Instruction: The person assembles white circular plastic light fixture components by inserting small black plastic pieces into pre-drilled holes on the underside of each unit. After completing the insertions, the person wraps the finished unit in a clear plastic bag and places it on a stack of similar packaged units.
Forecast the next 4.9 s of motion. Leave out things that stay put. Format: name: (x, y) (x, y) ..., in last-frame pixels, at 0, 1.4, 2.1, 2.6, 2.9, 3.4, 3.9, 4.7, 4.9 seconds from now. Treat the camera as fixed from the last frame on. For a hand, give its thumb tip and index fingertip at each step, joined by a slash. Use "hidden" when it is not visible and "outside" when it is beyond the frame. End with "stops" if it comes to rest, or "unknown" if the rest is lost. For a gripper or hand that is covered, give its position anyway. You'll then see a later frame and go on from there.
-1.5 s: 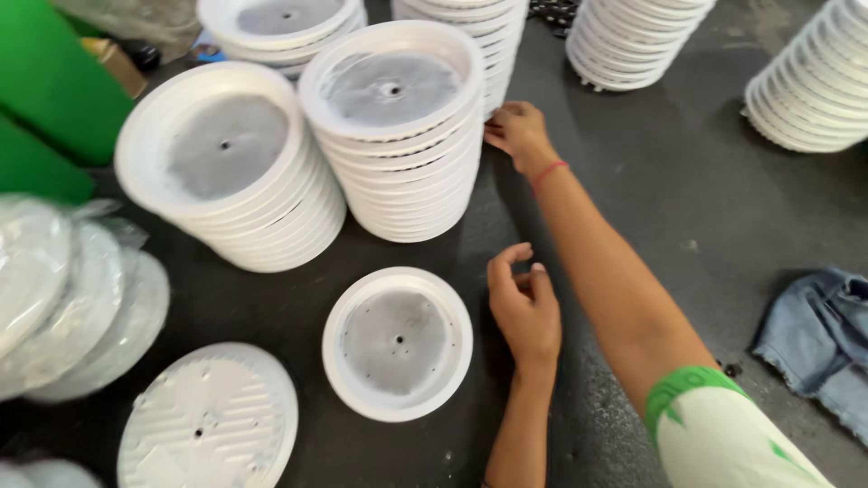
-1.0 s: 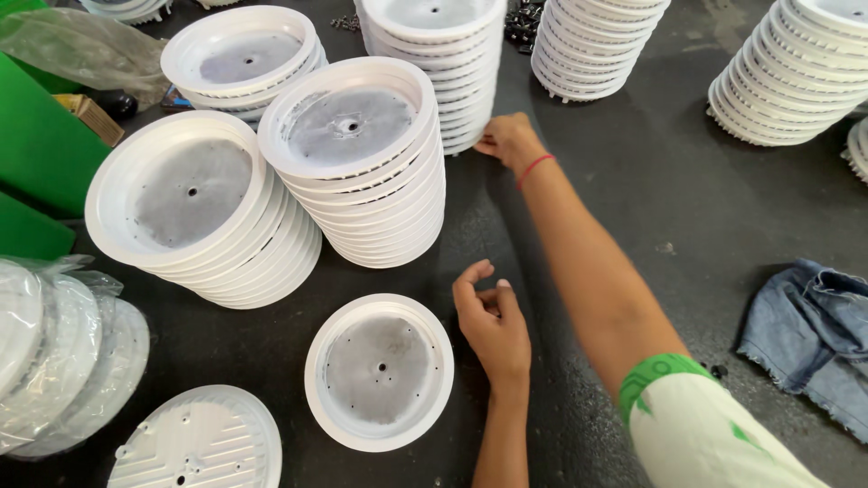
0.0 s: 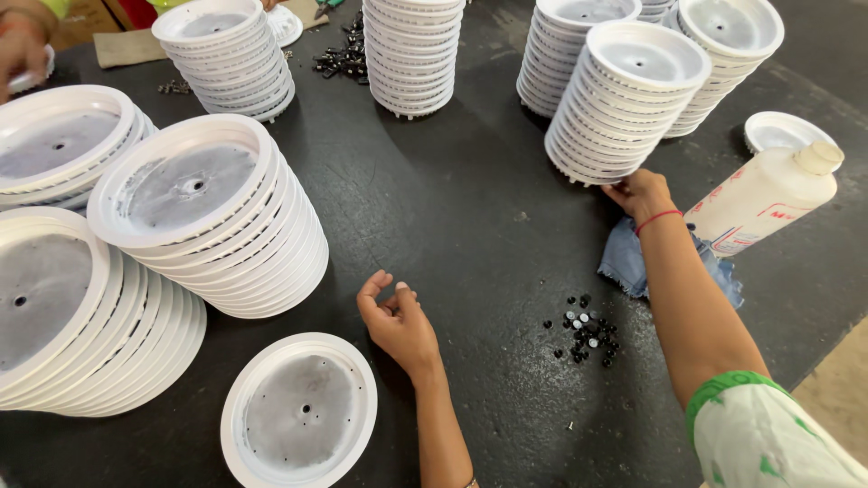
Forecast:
stack of white round housings: (624, 103) (644, 116) stops
stack of white round housings: (214, 214) (236, 211) (292, 178) (502, 98) (540, 89) (518, 104) stops
stack of white round housings: (81, 312) (81, 312) (81, 312) (81, 312) (81, 312) (81, 312) (81, 312) (93, 309) (159, 281)
left hand: (402, 286)/(385, 274) (390, 289)/(336, 288) (388, 295)/(348, 288) (393, 291)/(359, 281) (393, 290)/(358, 279) (403, 276)/(371, 264) (194, 316)/(117, 350) outside/(9, 341) (20, 340)/(92, 314)
right hand: (613, 158)/(609, 157) (334, 242)/(334, 246) (362, 203)/(363, 207) (512, 144)/(514, 145) (545, 145)/(542, 139) (492, 258)/(486, 247) (434, 301)/(431, 297) (426, 315)/(421, 307) (427, 317)/(422, 310)

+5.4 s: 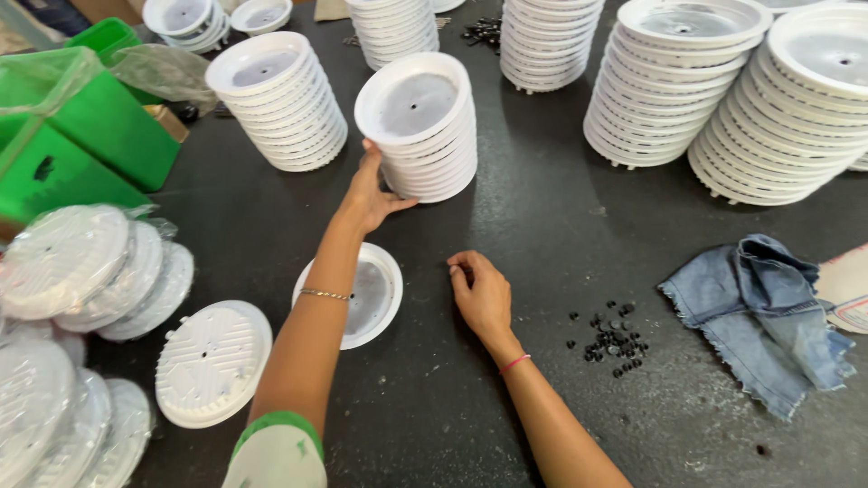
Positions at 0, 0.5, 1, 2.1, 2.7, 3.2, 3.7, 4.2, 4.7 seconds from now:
stack of white round housings: (420, 126) (517, 85) (552, 73) (537, 114) stops
stack of white round housings: (278, 102) (278, 102) (278, 102) (328, 85) (452, 55) (445, 97) stops
left hand: (369, 136)/(376, 144) (496, 91)/(469, 107) (519, 97)/(498, 113) (285, 83)/(288, 86) (446, 48)/(421, 62) (529, 144)/(498, 102) (423, 433)/(420, 401) (365, 375)/(351, 338) (365, 334)/(337, 326)
right hand: (456, 267)/(456, 259) (457, 269)/(461, 260) (460, 263)/(462, 255) (454, 267)/(455, 260) (453, 268)/(455, 261) (460, 262)/(459, 257) (463, 258)/(462, 256) (504, 327)/(501, 322) (574, 445)/(570, 434)

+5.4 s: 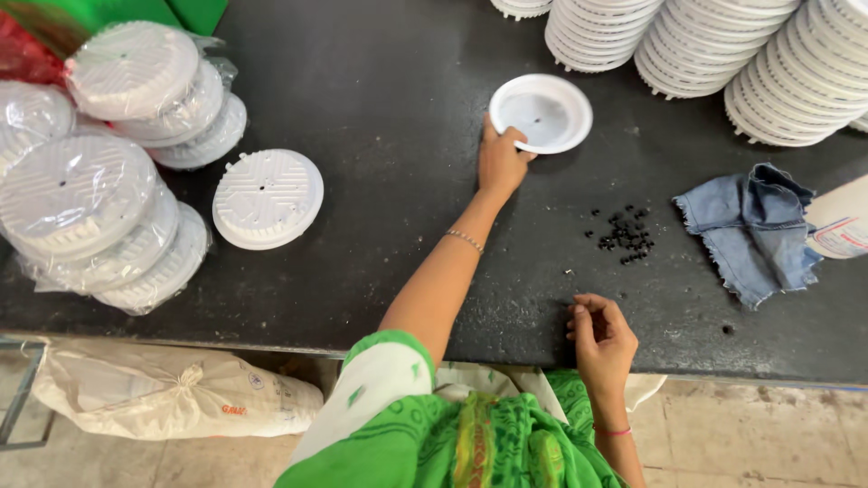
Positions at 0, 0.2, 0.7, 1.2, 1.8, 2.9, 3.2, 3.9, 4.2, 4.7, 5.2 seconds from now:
white round housing with grey interior: (540, 114) (590, 111) (587, 111) (587, 111) (587, 111) (597, 103) (609, 126) stops
white round housing with ribbed back: (267, 198) (267, 198) (267, 198) (280, 189) (434, 205) (488, 226) stops
left hand: (537, 148)/(527, 122) (535, 153)/(542, 86) (385, 207)/(372, 175) (273, 189)/(215, 198) (420, 196)/(392, 160) (464, 165)/(474, 145) (466, 164)/(476, 146) (431, 149)/(433, 137) (438, 150)/(440, 138) (435, 159)/(436, 148) (446, 155)/(448, 141)
right hand: (582, 306)/(580, 299) (582, 306)/(580, 298) (583, 297)/(582, 293) (582, 298)/(580, 296) (566, 309)/(567, 301) (578, 134)/(586, 135) (561, 173)/(574, 155) (518, 383)/(521, 375) (515, 415)/(542, 393) (581, 395)/(604, 376) (581, 421)/(594, 407)

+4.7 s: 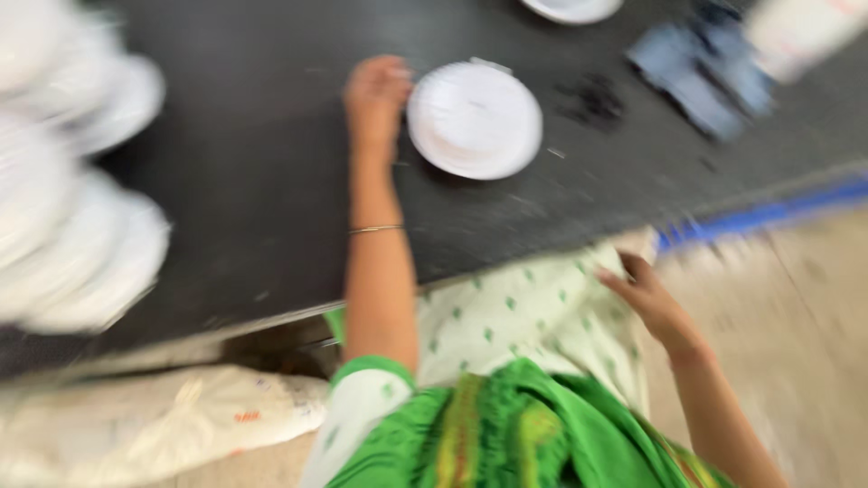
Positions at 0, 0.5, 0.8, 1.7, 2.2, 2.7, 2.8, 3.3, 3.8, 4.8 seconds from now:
left hand: (402, 58)/(398, 48) (410, 54)/(407, 41) (407, 63)/(400, 46) (407, 64)/(404, 51) (400, 53)/(396, 40) (386, 43)/(384, 33) (387, 40)/(386, 30) (390, 50)/(391, 44) (388, 54)/(391, 45) (420, 78)/(426, 70)
right hand: (600, 267)/(612, 247) (603, 294)/(608, 282) (597, 278)/(610, 252) (545, 253)/(562, 246) (567, 291)/(587, 306) (498, 271)/(513, 268) (470, 251)/(483, 247) (451, 228)/(456, 220) (466, 257)/(465, 245) (492, 290)/(504, 301)

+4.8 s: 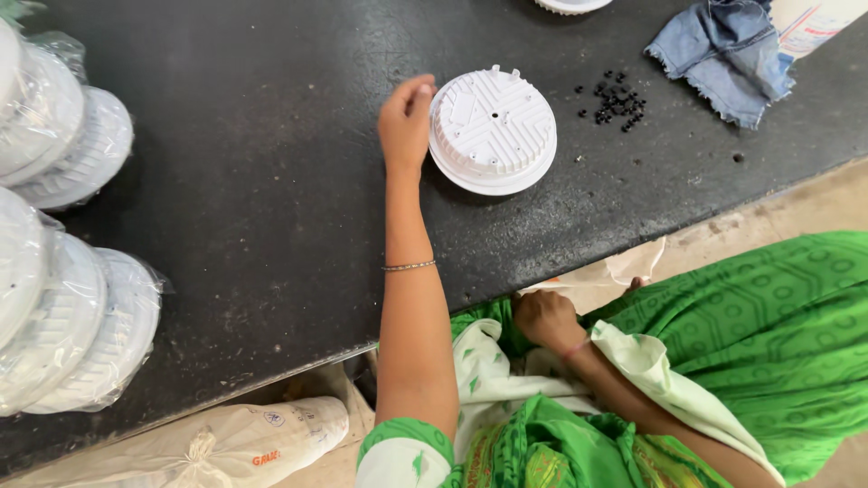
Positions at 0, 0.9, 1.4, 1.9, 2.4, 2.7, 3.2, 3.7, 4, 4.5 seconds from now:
white round housing with ribbed back: (492, 131) (494, 135) (477, 147) stops
left hand: (426, 84)/(430, 73) (434, 105)/(437, 99) (427, 107)/(432, 101) (424, 91)/(428, 100) (431, 102)/(436, 98) (430, 112)/(440, 103) (434, 113)/(444, 105) stops
right hand: (516, 301)/(528, 310) (556, 153)/(554, 127) (542, 140)/(532, 117) (635, 132)/(635, 125) (611, 131)/(607, 111) (627, 123)/(623, 111) (613, 124)/(610, 114) (605, 128)/(605, 119) (610, 141)/(609, 131) (605, 139)/(604, 125)

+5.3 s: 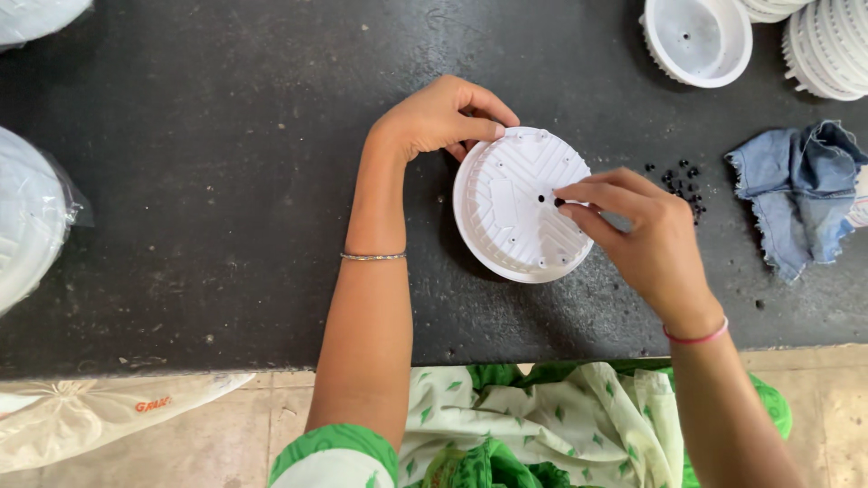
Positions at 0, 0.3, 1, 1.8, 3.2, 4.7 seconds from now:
small black plastic plug: (559, 202) (545, 198) (546, 198) hidden hidden (537, 199)
right hand: (573, 216)/(569, 194) (553, 208)/(547, 187) (553, 208)/(547, 186) (543, 205)/(522, 111) (538, 205)/(510, 115) (611, 258)/(612, 248)

